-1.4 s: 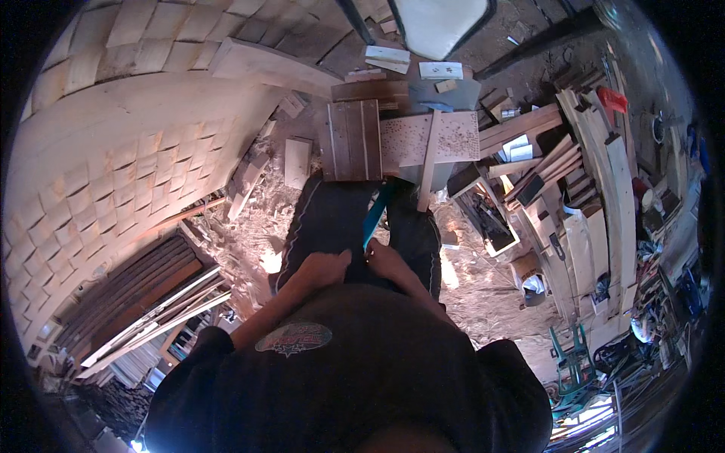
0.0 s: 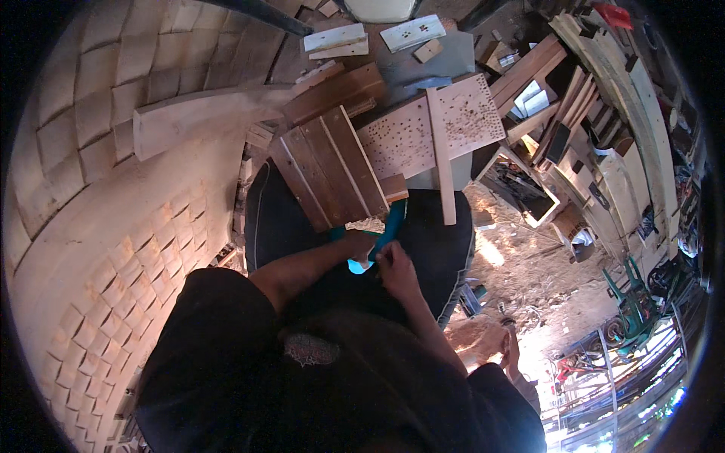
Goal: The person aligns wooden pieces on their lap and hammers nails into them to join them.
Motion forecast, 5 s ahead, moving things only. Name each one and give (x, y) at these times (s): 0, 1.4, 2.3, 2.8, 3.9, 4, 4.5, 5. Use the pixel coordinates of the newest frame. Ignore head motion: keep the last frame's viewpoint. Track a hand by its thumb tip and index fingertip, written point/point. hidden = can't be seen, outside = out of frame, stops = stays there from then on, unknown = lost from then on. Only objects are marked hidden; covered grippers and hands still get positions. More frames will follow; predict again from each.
hammer with wooden handle: (439, 145) (439, 145) (439, 145) (439, 145) (438, 142) (439, 142) (437, 147) (442, 121)
dark wooden panel with two pale stripes: (328, 170) (328, 170) (328, 163) (327, 155) (327, 161) (327, 161) (327, 159) (330, 165)
small brown wooden board: (393, 188) hidden (365, 224) (362, 230) (375, 260) stops
small metal nail: hidden (386, 237) (346, 180) (349, 178) (353, 192) stops
left hand: (362, 266)/(368, 247) (380, 242)/(381, 234) (345, 185)/(342, 171) (350, 184)/(346, 170) (351, 197)/(349, 187) stops
right hand: (379, 255)/(385, 252) (385, 233)/(396, 232) (380, 191)/(399, 170) (393, 186)/(404, 169) (436, 174)/(444, 161) (437, 174)/(444, 161) (435, 180)/(444, 166) (436, 161)/(458, 153)

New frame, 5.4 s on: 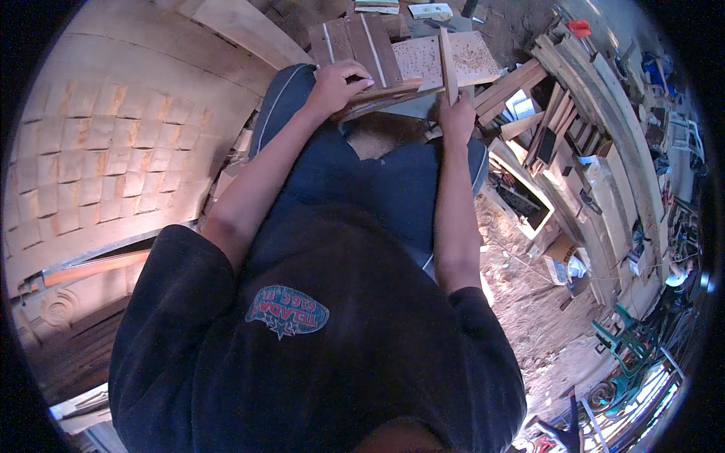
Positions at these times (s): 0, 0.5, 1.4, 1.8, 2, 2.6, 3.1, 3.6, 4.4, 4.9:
hammer with wooden handle: (449, 72) (476, 93) (433, 173) (424, 170) (428, 171) (427, 168) (429, 167) stops
right hand: (444, 94)/(457, 93) (438, 114)/(447, 116) (420, 193)/(417, 209) (408, 198)/(407, 211) (413, 200)/(410, 206) (422, 196)/(407, 188) (426, 194)/(410, 186) (424, 194)/(410, 187) (427, 192)/(411, 187) (412, 208)/(412, 194)

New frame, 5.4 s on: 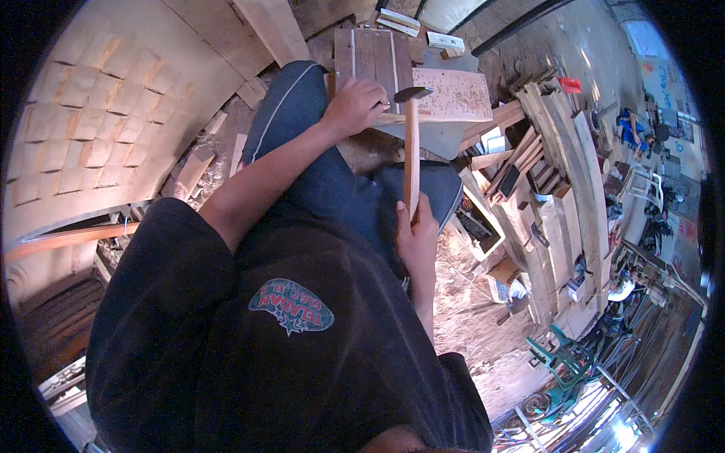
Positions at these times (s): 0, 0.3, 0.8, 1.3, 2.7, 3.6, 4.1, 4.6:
right hand: (402, 202)/(409, 194) (403, 199)/(412, 191) (400, 202)/(408, 193) (400, 201)/(408, 194) (397, 202)/(406, 193) (399, 206)/(405, 200) (406, 191)/(414, 190) (404, 187)/(410, 196)

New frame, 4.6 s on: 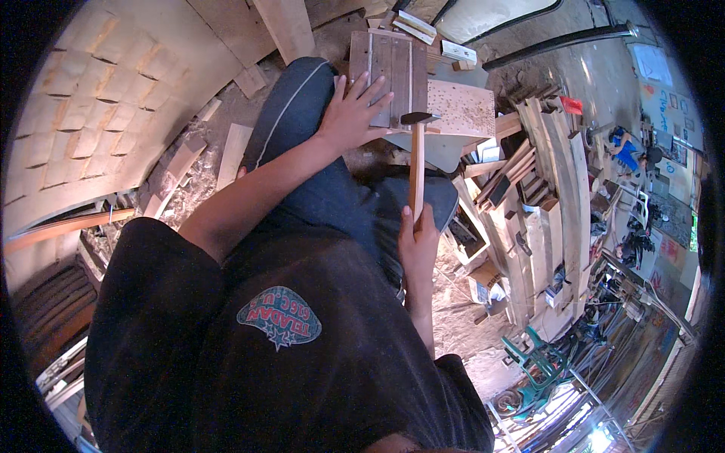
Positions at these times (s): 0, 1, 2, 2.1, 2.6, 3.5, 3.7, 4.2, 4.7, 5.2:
hammer with wooden handle: (417, 183) (429, 180) (422, 179) (432, 181) (413, 209) (414, 220) (414, 219) (414, 224) (389, 221) (386, 217)
dark wooden panel with two pale stripes: (387, 78) (385, 79) (385, 80) (387, 80) (386, 80) (399, 65) (397, 63) (392, 74) (391, 88) (387, 86)
left hand: (385, 131)/(392, 92) (385, 130)/(391, 93) (386, 130)/(391, 94) (387, 131)/(392, 94) (371, 123)/(389, 91) (374, 82)/(376, 61) (371, 80)/(375, 62) (372, 108)/(374, 80) (375, 126)/(392, 96) (370, 129)/(383, 90)
right hand: (408, 205)/(412, 212) (414, 210)/(417, 211) (408, 207)/(416, 213) (413, 212)/(418, 215) (406, 221)/(399, 229) (412, 220)/(401, 222) (411, 219)/(401, 222) (410, 222)/(401, 227) (397, 208)/(386, 211) (396, 197)/(386, 200)

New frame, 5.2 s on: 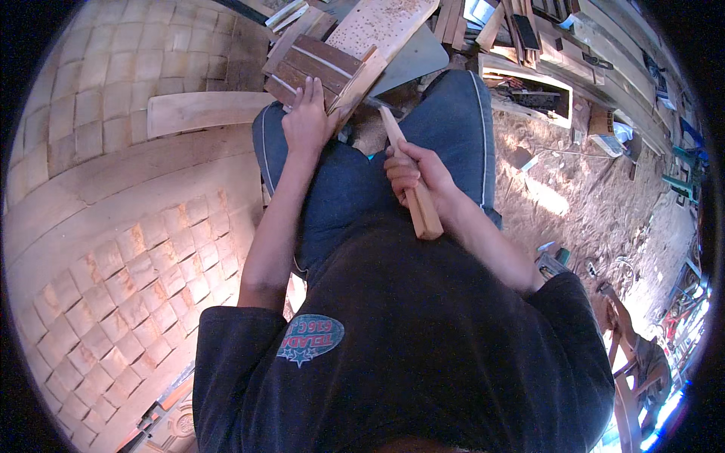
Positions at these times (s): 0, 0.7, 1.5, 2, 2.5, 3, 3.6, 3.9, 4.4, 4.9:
hammer with wooden handle: (406, 162) (404, 163) (434, 109) (385, 46) (383, 42) (391, 42) (393, 41) (399, 40) (406, 41) (407, 45)
dark wooden panel with two pale stripes: (312, 72) (313, 74) (314, 69) (318, 64) (321, 61) (313, 76) (314, 80) (312, 77) (315, 76) (310, 75)
small brown wooden board: (356, 83) (356, 83) (356, 83) (355, 92) (358, 88) (354, 90) (343, 93) (349, 83) (350, 75) (355, 58)
left hand: (343, 107)/(314, 77) (345, 107)/(314, 77) (334, 92)/(325, 80) (328, 88)/(323, 84) (327, 87)/(322, 84) (257, 99)/(258, 101) (274, 110)/(290, 104) (282, 95)/(296, 103) (298, 94)/(304, 95) (291, 92)/(297, 93)
right hand: (396, 138)/(390, 149) (396, 140)/(388, 152) (419, 105)/(419, 113) (361, 49)/(377, 48) (360, 49)/(374, 52) (365, 50)/(381, 52) (371, 49)/(382, 50) (375, 48)/(388, 49) stops

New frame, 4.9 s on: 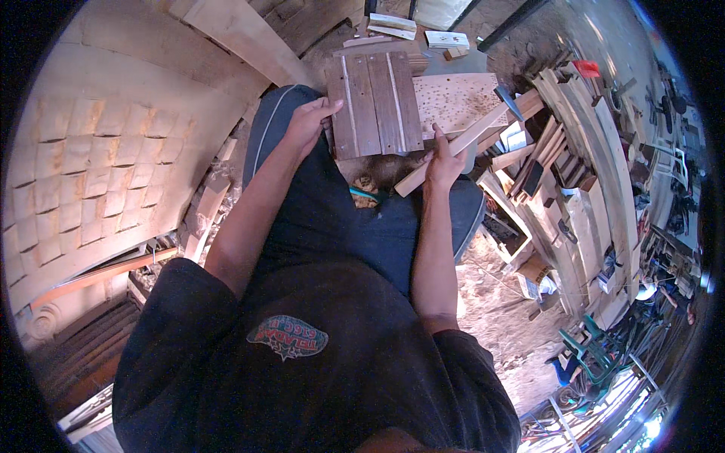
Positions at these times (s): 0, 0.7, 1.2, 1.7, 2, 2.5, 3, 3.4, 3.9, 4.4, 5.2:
hammer with wooden handle: (459, 144) (453, 134) (452, 134) (459, 133) (456, 133) (454, 135) (454, 137) (453, 137) (451, 135) (450, 134) (445, 133)
dark wooden panel with two pale stripes: (374, 104) (370, 90) stops
small brown wooden board: (428, 135) (422, 127) (424, 123) (427, 128) (426, 127) (424, 128) (424, 127) (424, 127) (423, 127) (420, 127) (390, 141)
left hand: (340, 99)/(343, 102) (335, 86)/(335, 92) (333, 84)/(335, 91) (296, 93)/(308, 94) (349, 112)/(355, 113) (359, 124)/(361, 127) (360, 124)/(359, 130) (358, 124)/(359, 129) (365, 118)/(364, 114) (373, 124)/(371, 117) (374, 124)/(374, 118)
right hand: (439, 128)/(443, 137) (435, 121)/(441, 127) (435, 117)/(437, 123) (442, 120)/(445, 122) (435, 121)/(440, 124) (436, 124)/(440, 128) (436, 123)/(442, 131) (437, 124)/(442, 132) (436, 123)/(440, 131) (434, 121)/(437, 126) (431, 116)/(435, 124)

